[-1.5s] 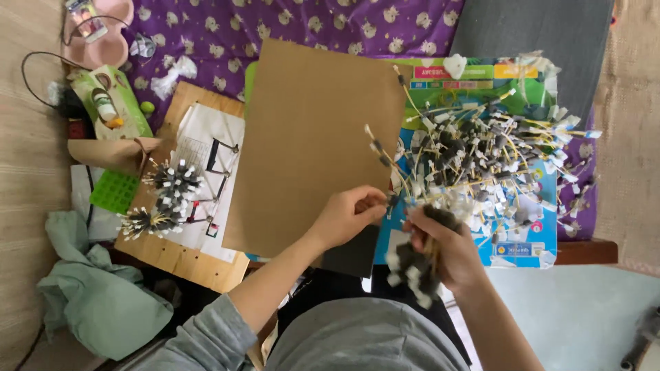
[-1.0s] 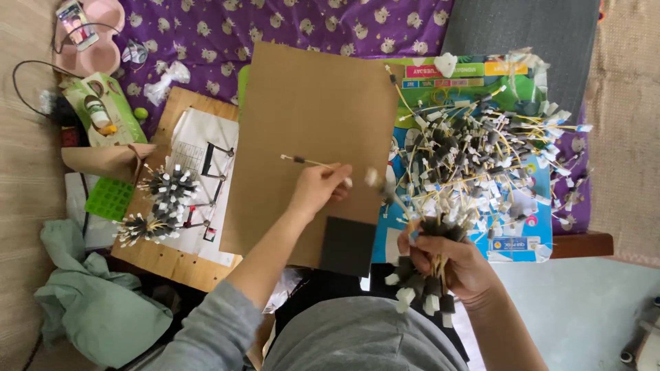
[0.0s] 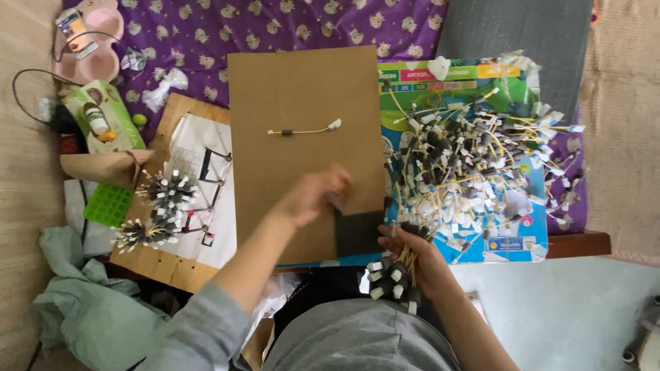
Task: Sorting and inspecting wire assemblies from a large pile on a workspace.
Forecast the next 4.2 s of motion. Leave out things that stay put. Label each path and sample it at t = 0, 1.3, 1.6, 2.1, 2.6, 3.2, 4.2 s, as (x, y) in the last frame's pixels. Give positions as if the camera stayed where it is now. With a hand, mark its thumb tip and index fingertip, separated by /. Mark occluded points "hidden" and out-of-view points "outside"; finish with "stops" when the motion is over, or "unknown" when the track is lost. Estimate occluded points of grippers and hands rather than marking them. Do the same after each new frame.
bundle of foam-wrapped wires: (400, 266) (412, 263) (410, 260) (439, 259) (439, 283) (453, 258) (449, 266)
yellow wire with white connectors: (394, 198) (371, 184) (375, 182) (376, 186) (351, 276) (387, 202) (372, 210)
dark gray foam strip: (335, 202) (384, 218) (383, 217) (394, 226) (389, 250) (411, 228) (407, 225)
left hand: (336, 177)/(346, 184) (382, 221)/(374, 217) (392, 218)/(372, 217) (381, 245)/(384, 236) (377, 219)/(392, 213) (393, 260)/(405, 256) (393, 245)/(406, 199)
right hand: (397, 233)/(389, 229) (391, 231)/(391, 229) (388, 234)/(392, 232) (424, 227)/(423, 220) (414, 264)/(409, 259) (434, 218)/(437, 226) (415, 245)/(428, 247)

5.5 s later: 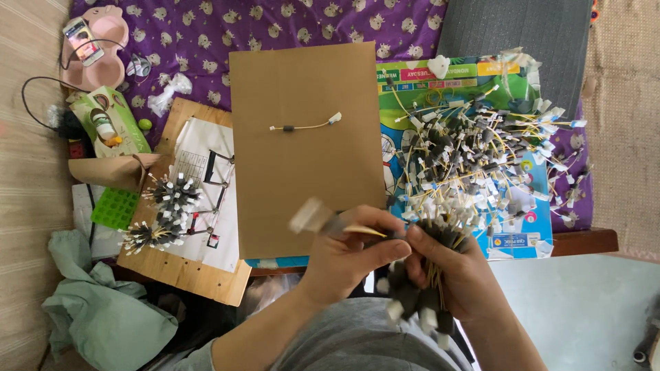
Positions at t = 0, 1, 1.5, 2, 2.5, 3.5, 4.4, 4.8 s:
bundle of foam-wrapped wires: (430, 273) (451, 246) (439, 248) (414, 271) (406, 268) (434, 256) (437, 260) (444, 276)
yellow wire with white connectors: (306, 127) (312, 124) (392, 205) (365, 257) (356, 252) (373, 174) (392, 190) (346, 257)
dark gray foam strip: hidden hidden hidden (371, 220) (323, 183) (404, 209) (402, 214) (404, 230)
left hand: (403, 251)/(395, 228) (305, 135)/(304, 126) (381, 214)/(375, 221) (375, 231)/(378, 210) (312, 162)/(323, 164) (400, 217)/(393, 211) (406, 228)/(389, 216) (389, 205)/(402, 202)
right hand: (410, 229)/(415, 255) (434, 225)/(432, 212) (422, 214)/(419, 190) (400, 248)/(391, 245) (389, 247)/(387, 246) (423, 223)/(428, 209) (418, 231)/(432, 224) (442, 256)/(431, 244)

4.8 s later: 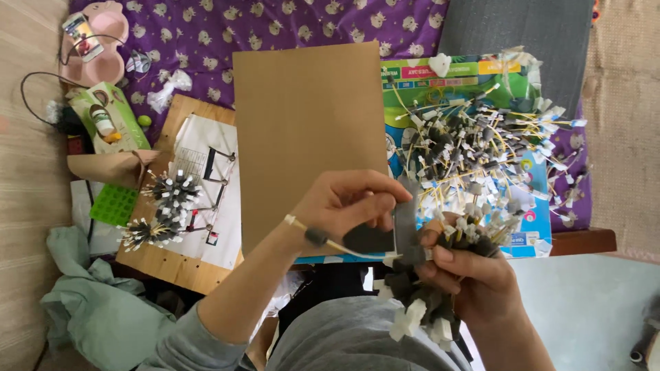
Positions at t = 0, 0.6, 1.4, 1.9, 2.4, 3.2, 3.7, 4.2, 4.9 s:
bundle of foam-wrapped wires: (445, 273) (470, 259) (471, 258) (457, 268) (460, 263) (457, 263) (442, 257) (469, 262) (440, 251)
yellow wire with white connectors: (349, 249) (392, 190) (385, 172) (360, 206) (357, 224) (357, 238) (393, 196) hidden hidden
yellow wire with white connectors: hidden hidden hidden hidden hidden hidden hidden (402, 197) (426, 180)
dark gray foam strip: (405, 227) (426, 233) (421, 218) (416, 231) (419, 227) (422, 233) hidden hidden hidden
left hand: (391, 201)/(404, 198) (415, 237)/(432, 216) (408, 230)/(399, 218) (412, 229)/(415, 210) (402, 249)/(415, 183) (420, 258)/(427, 206) (412, 249)/(413, 243) (399, 201)/(395, 212) (431, 209)/(422, 207)
right hand: (443, 253)/(432, 241) (447, 225)/(466, 225) (445, 233)/(463, 221) (439, 252)/(454, 229) (444, 229)/(442, 222) (445, 222)/(435, 227) (426, 222)/(421, 224) (460, 229)/(468, 218) (427, 218)/(427, 204)

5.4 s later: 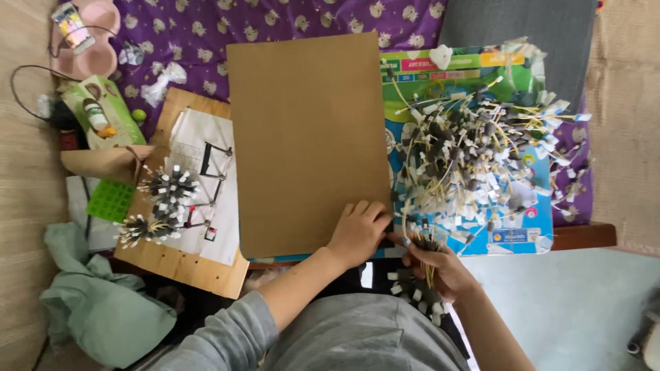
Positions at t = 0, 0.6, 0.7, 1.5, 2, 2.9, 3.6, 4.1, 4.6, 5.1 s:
bundle of foam-wrapped wires: (425, 273) (419, 268) (420, 261) (428, 265) (403, 273) (414, 287) (433, 274) (437, 276) (434, 269) (437, 270)
yellow wire with white connectors: (404, 218) (392, 199) (385, 188) (378, 189) (335, 208) (339, 283) (355, 221) (349, 204) (338, 213) (333, 232)
dark gray foam strip: (382, 225) (315, 207) (368, 215) (397, 217) (361, 237) (364, 253) (399, 240) (393, 231) (384, 225) (385, 233)
left hand: (382, 235)/(385, 221) (319, 196)/(326, 185) (369, 225)/(370, 197) (404, 219)/(389, 216) (348, 241)/(354, 234) (360, 213)/(363, 181) (385, 273)/(390, 275) (389, 259)/(397, 232) (387, 257)/(396, 210) (390, 254)/(403, 219)
right hand: (409, 249)/(405, 244) (407, 232)/(405, 229) (413, 222)/(408, 216) (419, 222)/(408, 211) (383, 238)/(382, 236) (382, 268)/(385, 269) (417, 229)/(417, 233) (417, 246)/(417, 240) (405, 238)/(405, 231) (408, 229)/(402, 232)

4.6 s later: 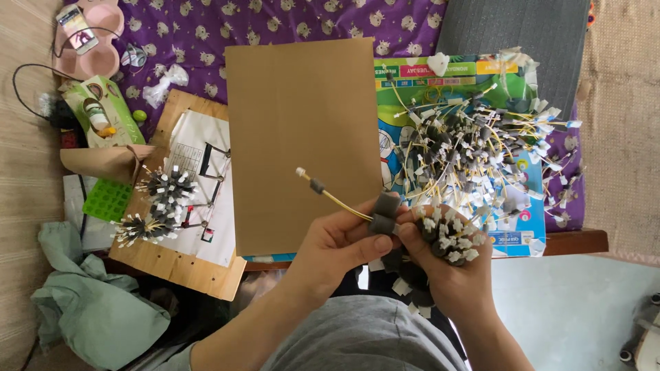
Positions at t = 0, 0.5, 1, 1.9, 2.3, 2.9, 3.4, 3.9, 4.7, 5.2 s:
bundle of foam-wrapped wires: (433, 258) (436, 258) (423, 264) (431, 254) (444, 269) (469, 264) (406, 241) (410, 253) (429, 272) (416, 271)
yellow wire with white connectors: (340, 203) (335, 221) (324, 224) (390, 228) hidden hidden hidden hidden hidden hidden
yellow wire with white connectors: hidden hidden hidden hidden hidden hidden (367, 170) (374, 187) (389, 219) (398, 215)
yellow wire with white connectors: hidden hidden hidden hidden hidden hidden (355, 139) (336, 140) (342, 140) (342, 140)
yellow wire with white connectors: hidden hidden hidden hidden hidden hidden (362, 130) (353, 161) (336, 152) (339, 159)
dark gray foam strip: (385, 214) (386, 222) (380, 230) (382, 248) hidden hidden hidden hidden hidden hidden
left hand: (388, 244)/(397, 201) (391, 241)/(404, 209) (374, 220)/(387, 200) (395, 260)/(379, 254) (409, 268)/(413, 246) (434, 187)/(424, 194) (367, 166)/(372, 170) (348, 166)/(349, 169) (345, 185)/(337, 164) (381, 241)/(380, 231)
right hand: (404, 228)/(405, 222) (408, 219)/(402, 221) (398, 226)/(395, 244) (419, 221)/(398, 209) (436, 257)/(427, 225) (461, 231)/(459, 215) (390, 206)/(389, 204) (393, 215)/(392, 206) (408, 255)/(408, 252) (400, 238)/(400, 237)

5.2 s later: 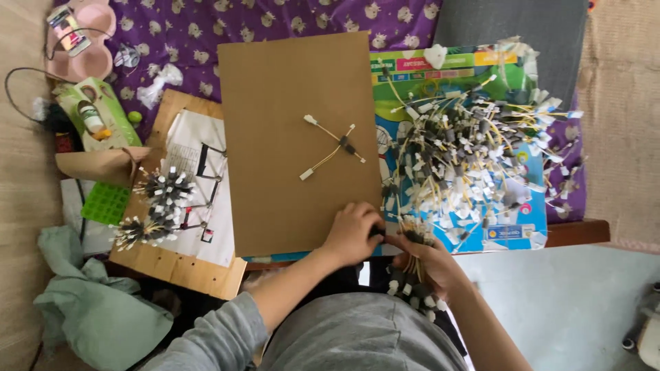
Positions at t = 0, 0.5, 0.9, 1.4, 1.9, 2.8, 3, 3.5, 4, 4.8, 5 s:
bundle of foam-wrapped wires: (416, 268) (416, 270) (429, 266) (429, 267) (433, 260) (429, 262) (444, 258) (440, 281) (453, 270) (458, 262) (455, 263)
yellow wire with white connectors: (396, 211) (391, 209) (385, 184) (413, 190) (384, 171) (389, 175) (378, 175) (346, 258) (409, 219) (385, 175) (373, 184)
dark gray foam strip: (373, 230) (308, 195) (409, 226) (411, 220) (408, 207) (404, 219) (405, 218) (400, 236) (405, 231) (425, 213) (414, 210)
left hand: (379, 238)/(379, 227) (300, 180)/(309, 176) (405, 231)/(394, 215) (411, 225)/(395, 216) (406, 212)/(391, 207) (415, 209)/(387, 214) (402, 237)/(399, 218) (387, 216)/(400, 207) (402, 240)/(415, 197) (398, 228)/(418, 214) (409, 244)/(423, 211)
right hand: (398, 235)/(398, 234) (400, 238)/(396, 232) (434, 223)/(414, 219) (424, 238)/(412, 229) (426, 225)/(423, 212) (410, 235)/(406, 238) (431, 225)/(434, 216) (436, 258)/(424, 248) (426, 234)/(441, 242) (446, 229)/(450, 218) (433, 236)/(441, 224)

